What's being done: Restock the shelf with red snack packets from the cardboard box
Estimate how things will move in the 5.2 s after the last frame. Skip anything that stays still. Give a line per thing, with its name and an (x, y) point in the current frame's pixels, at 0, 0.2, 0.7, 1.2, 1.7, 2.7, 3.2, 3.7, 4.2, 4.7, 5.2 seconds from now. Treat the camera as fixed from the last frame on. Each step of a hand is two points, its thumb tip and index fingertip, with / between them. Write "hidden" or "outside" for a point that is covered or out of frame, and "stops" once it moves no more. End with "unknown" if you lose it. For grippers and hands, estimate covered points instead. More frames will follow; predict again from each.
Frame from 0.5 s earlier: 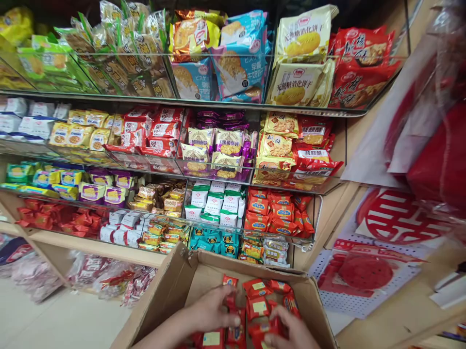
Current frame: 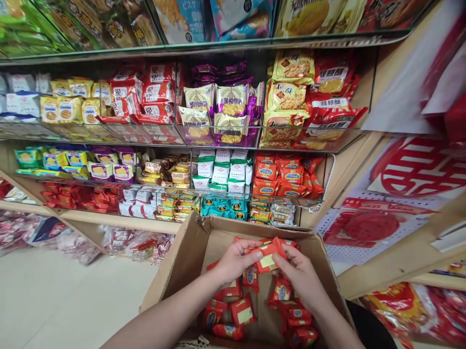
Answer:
red snack packet: (268, 257) (265, 251) (264, 256) (327, 179) (307, 165) hidden hidden hidden hidden hidden hidden
red snack packet: hidden hidden hidden hidden hidden hidden hidden (281, 281) (276, 259) (262, 272) (260, 266)
left hand: (264, 254)/(263, 247) (257, 243)/(260, 244) (260, 253)/(259, 249) (265, 264)/(262, 262) (264, 274)/(258, 271) (249, 292)/(246, 287) unknown
right hand: (275, 253)/(270, 248) (275, 265)/(268, 258) (268, 265)/(269, 256) (334, 187)/(338, 182) (307, 164)/(308, 162) (293, 200)/(285, 197) unknown

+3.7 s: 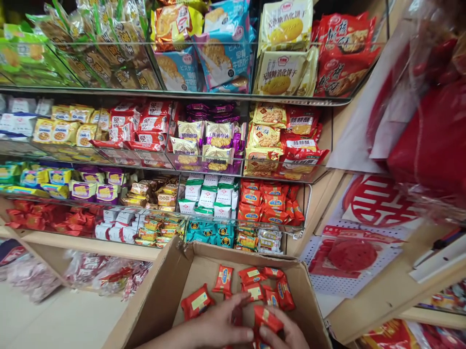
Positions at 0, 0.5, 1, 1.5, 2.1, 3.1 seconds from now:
red snack packet: (267, 322) (260, 294) (247, 311) (245, 302) (263, 276) (257, 187)
left hand: (252, 337)/(253, 297) (255, 297)/(250, 281) (246, 312)/(245, 291) (247, 298)/(241, 283) (262, 270)/(249, 254) (258, 180)/(261, 177)
right hand: (263, 327)/(259, 309) (271, 284)/(264, 280) (255, 301)/(254, 309) (255, 305)/(260, 302) (275, 311)/(276, 293) outside

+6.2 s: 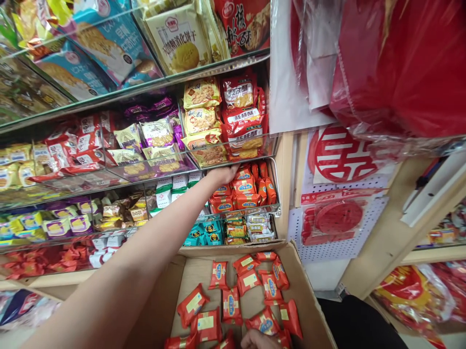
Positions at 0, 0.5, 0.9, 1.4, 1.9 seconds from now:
left hand: (241, 161)/(234, 159) outside/(229, 324) unknown

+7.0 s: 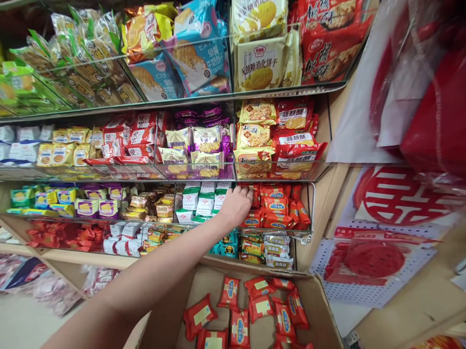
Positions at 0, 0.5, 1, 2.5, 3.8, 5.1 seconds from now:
red snack packet: hidden hidden (233, 348) (245, 315) (270, 226) (281, 211)
left hand: (246, 199)/(253, 191) outside (225, 328)/(233, 313) (246, 300)/(255, 300) (240, 287)/(240, 287) (227, 320)/(236, 289)

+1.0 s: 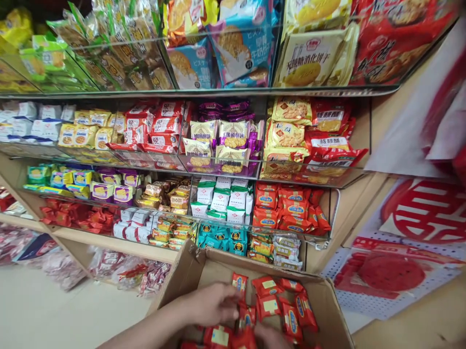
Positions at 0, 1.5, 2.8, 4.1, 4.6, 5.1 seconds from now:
red snack packet: (245, 338) (260, 309) (290, 224) (300, 211) stops
red snack packet: (239, 285) hidden hidden (243, 286) (248, 295) (256, 311)
red snack packet: (268, 305) (268, 305) (268, 305) (271, 305) (260, 321) hidden
red snack packet: (305, 311) (305, 311) (305, 311) (312, 311) (307, 332) (306, 334)
left hand: (240, 319)/(247, 305) (268, 295)/(274, 296) (258, 282)/(255, 282) (236, 311)/(245, 283) (239, 321)/(240, 297) (261, 304)/(259, 300)
right hand: (247, 322)/(244, 313) (267, 310)/(275, 290) (291, 235)/(300, 221) (287, 300)/(277, 282) (272, 318)/(261, 297) (263, 308)/(257, 293)

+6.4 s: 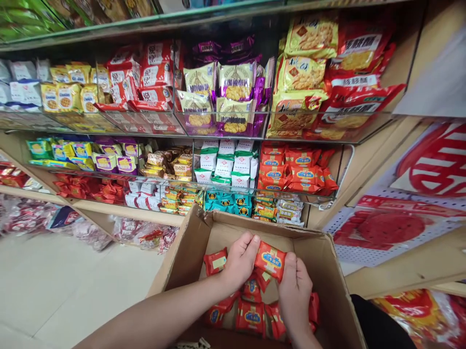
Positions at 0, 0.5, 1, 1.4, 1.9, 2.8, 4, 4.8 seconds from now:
red snack packet: (270, 261) (275, 268) (288, 261) (301, 189) (308, 151) hidden hidden hidden
left hand: (258, 239)/(253, 253) (276, 263)/(275, 243) (293, 281)/(295, 245) (297, 201)/(295, 183) (307, 159)/(305, 144) (336, 171)/(315, 150) (336, 149)/(303, 147) (337, 149)/(311, 139)
right hand: (289, 257)/(281, 271) (290, 262)/(284, 276) (307, 266)/(293, 273) (279, 267)/(276, 285) (276, 278)/(273, 287) (269, 296)/(261, 295) (265, 311)/(256, 302) (266, 314)/(257, 300)

